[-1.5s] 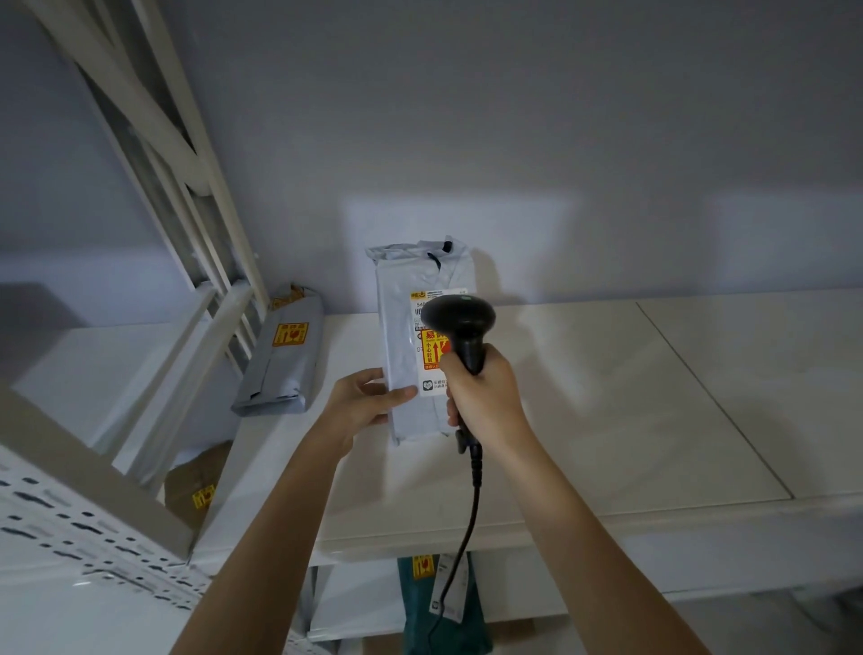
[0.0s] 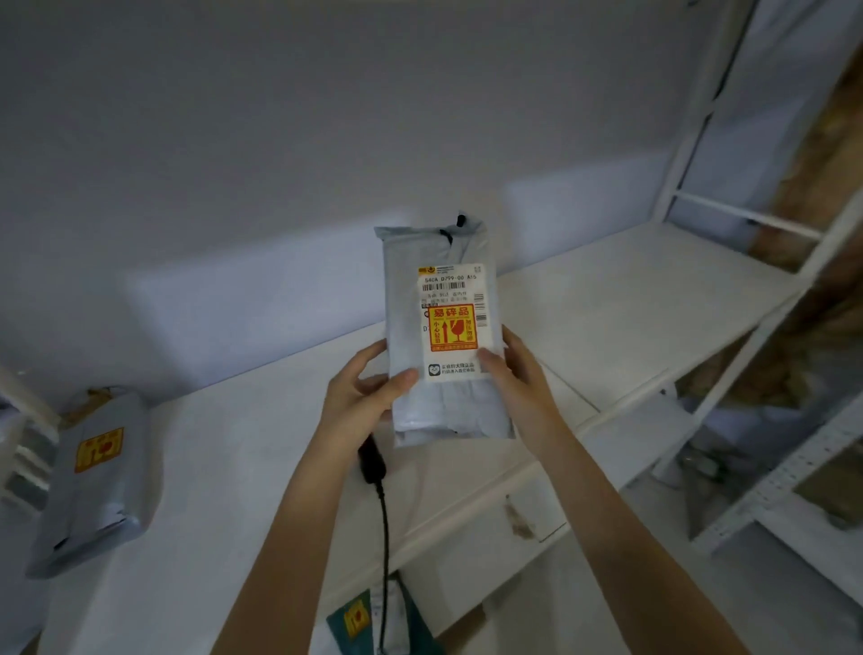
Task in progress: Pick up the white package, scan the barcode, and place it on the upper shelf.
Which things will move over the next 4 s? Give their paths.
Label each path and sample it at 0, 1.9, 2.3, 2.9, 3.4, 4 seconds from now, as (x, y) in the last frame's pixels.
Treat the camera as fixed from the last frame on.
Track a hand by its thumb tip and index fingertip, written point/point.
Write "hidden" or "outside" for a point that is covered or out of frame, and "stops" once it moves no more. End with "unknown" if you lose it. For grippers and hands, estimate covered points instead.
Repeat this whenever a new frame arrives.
wide white mailer package: (442, 335) outside outside outside outside outside
left hand: (416, 371)/(396, 335) outside outside outside outside (674, 220)/(655, 197)

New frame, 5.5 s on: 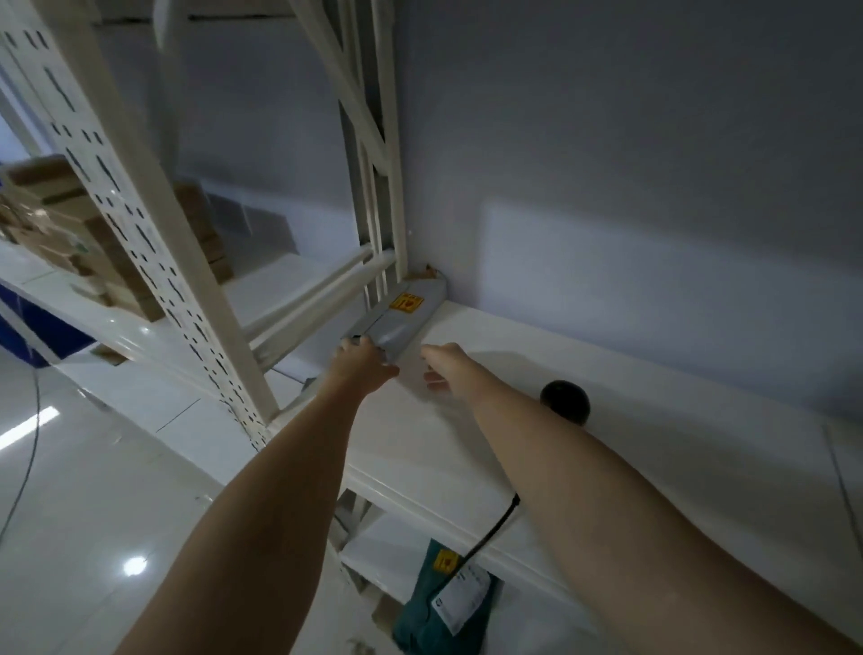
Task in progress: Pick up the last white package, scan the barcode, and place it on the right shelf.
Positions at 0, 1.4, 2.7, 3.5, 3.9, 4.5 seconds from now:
black corded barcode scanner: (566, 404) (566, 404) (476, 324) (512, 386) (499, 395) (487, 417)
narrow white mailer package: (399, 316) (457, 323) (493, 342) (463, 335) (463, 317) (627, 378)
left hand: (398, 370)/(363, 342) (424, 329)/(425, 334) (465, 373)/(468, 357) (433, 355)/(437, 343) (434, 319)/(432, 308) (588, 371)/(593, 360)
right hand: (422, 352)/(425, 359) (448, 331)/(446, 335) (477, 318)/(466, 336) (511, 375)/(511, 384) (500, 379)/(497, 394) (639, 411)/(643, 384)

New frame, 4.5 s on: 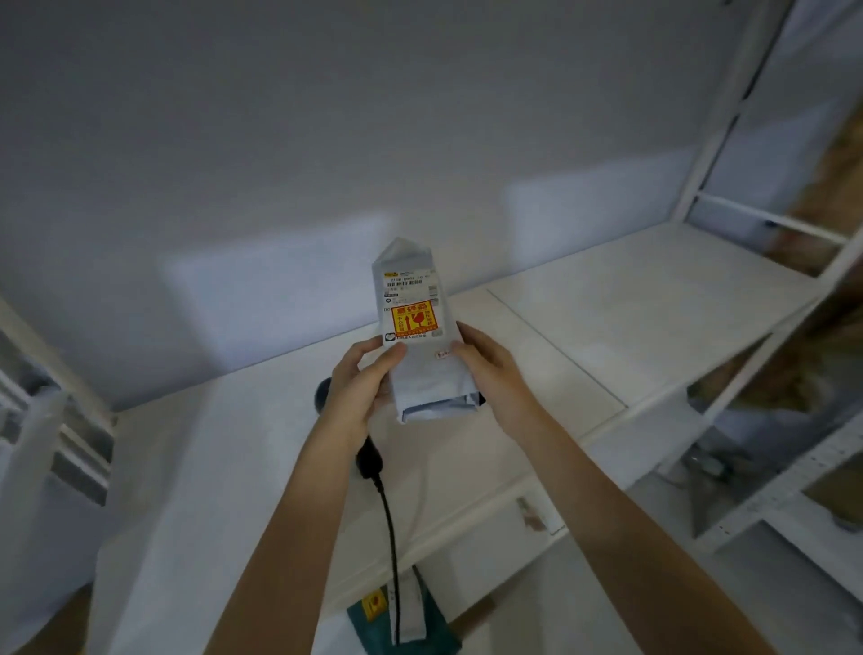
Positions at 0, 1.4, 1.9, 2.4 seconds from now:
narrow white mailer package: (421, 332) outside outside outside
left hand: (404, 344)/(393, 336) outside unknown
right hand: (452, 345)/(439, 327) outside unknown

